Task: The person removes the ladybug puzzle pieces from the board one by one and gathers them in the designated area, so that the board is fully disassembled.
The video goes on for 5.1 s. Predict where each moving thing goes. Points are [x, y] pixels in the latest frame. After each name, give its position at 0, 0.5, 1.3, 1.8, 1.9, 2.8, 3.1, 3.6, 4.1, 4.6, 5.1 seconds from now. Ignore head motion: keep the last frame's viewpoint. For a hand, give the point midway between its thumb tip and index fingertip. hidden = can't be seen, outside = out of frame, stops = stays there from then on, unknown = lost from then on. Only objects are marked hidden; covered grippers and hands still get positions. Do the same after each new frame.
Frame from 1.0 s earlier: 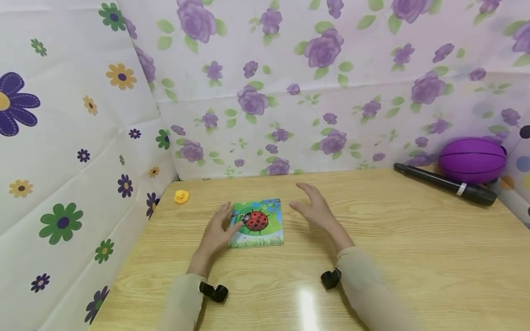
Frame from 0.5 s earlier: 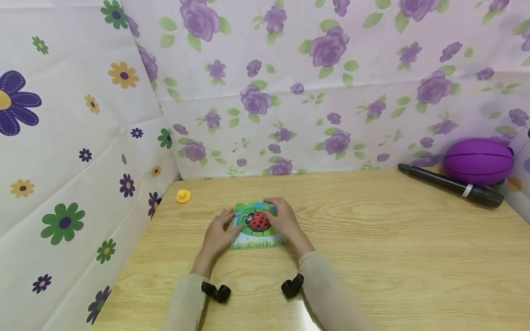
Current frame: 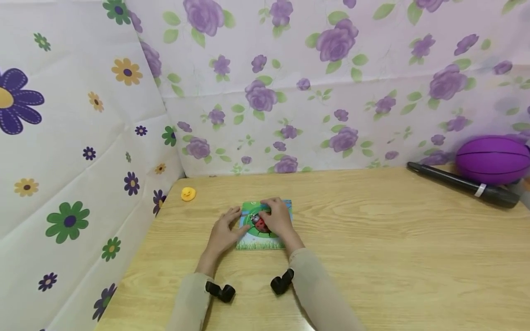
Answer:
green puzzle piece with ladybug head: [253, 213] [253, 213] [252, 213] [252, 213] [252, 213] [252, 211] [256, 207] [275, 201] [300, 181] [326, 171] [348, 181]
right hand: [256, 205] [254, 207] [251, 208] [251, 208] [251, 207] [255, 202] [258, 199] [277, 192] [301, 173] [328, 164] [350, 174]

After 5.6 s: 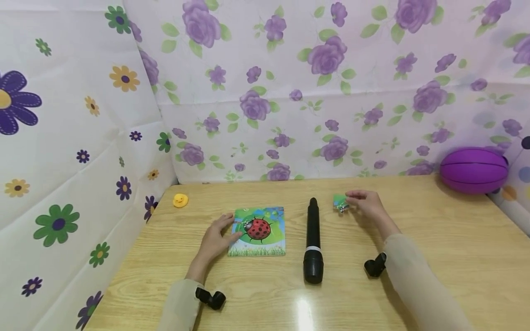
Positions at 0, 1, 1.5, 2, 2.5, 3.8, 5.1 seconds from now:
right hand: [340, 195] [339, 199] [335, 190] [305, 174] [273, 179] [255, 213] [254, 213]

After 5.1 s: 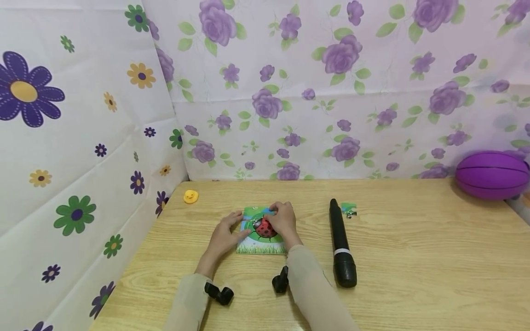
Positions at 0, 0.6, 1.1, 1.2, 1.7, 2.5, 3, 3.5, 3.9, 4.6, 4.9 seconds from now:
blue, green and red puzzle piece: [267, 214] [268, 215] [268, 213] [267, 213] [267, 213] [266, 213] [265, 213] [267, 210] [264, 205] [275, 165] [301, 148]
right hand: [264, 211] [264, 211] [264, 208] [264, 208] [264, 208] [264, 210] [263, 211] [267, 205] [266, 200] [278, 161] [303, 146]

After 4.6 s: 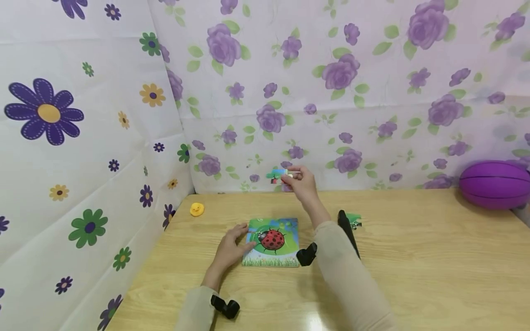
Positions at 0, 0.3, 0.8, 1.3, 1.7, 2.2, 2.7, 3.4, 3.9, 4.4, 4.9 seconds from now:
blue, green and red puzzle piece: [279, 176] [304, 159] [351, 160] [373, 189] [376, 206] [378, 218] stops
right hand: [281, 172] [306, 157] [352, 158] [373, 184] [376, 201] [376, 211] [377, 213] [381, 209] [378, 196] [347, 175] [302, 189]

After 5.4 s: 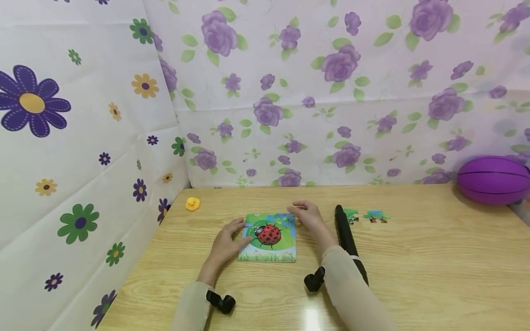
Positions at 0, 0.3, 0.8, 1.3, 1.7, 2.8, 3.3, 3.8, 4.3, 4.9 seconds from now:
blue and light green puzzle piece: [286, 222] [286, 222] [286, 222] [284, 221] [284, 220] [284, 220] [283, 220] [284, 219] [284, 214] [280, 196]
right hand: [287, 203] [285, 209] [283, 215] [283, 218] [283, 219] [284, 219] [283, 215] [284, 213] [285, 209] [281, 191]

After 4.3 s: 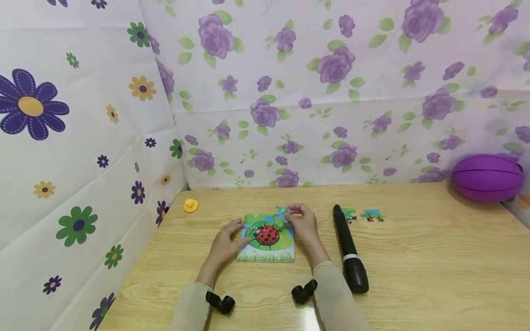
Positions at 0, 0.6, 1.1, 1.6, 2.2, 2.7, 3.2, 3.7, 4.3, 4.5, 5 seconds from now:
blue and light green puzzle piece: [282, 214] [278, 196] [296, 154] [332, 154] [372, 178] [387, 197] [392, 209] [396, 214] stops
right hand: [283, 209] [279, 191] [298, 151] [332, 150] [370, 173] [385, 192] [389, 202] [393, 207] [394, 209] [394, 209] [395, 201]

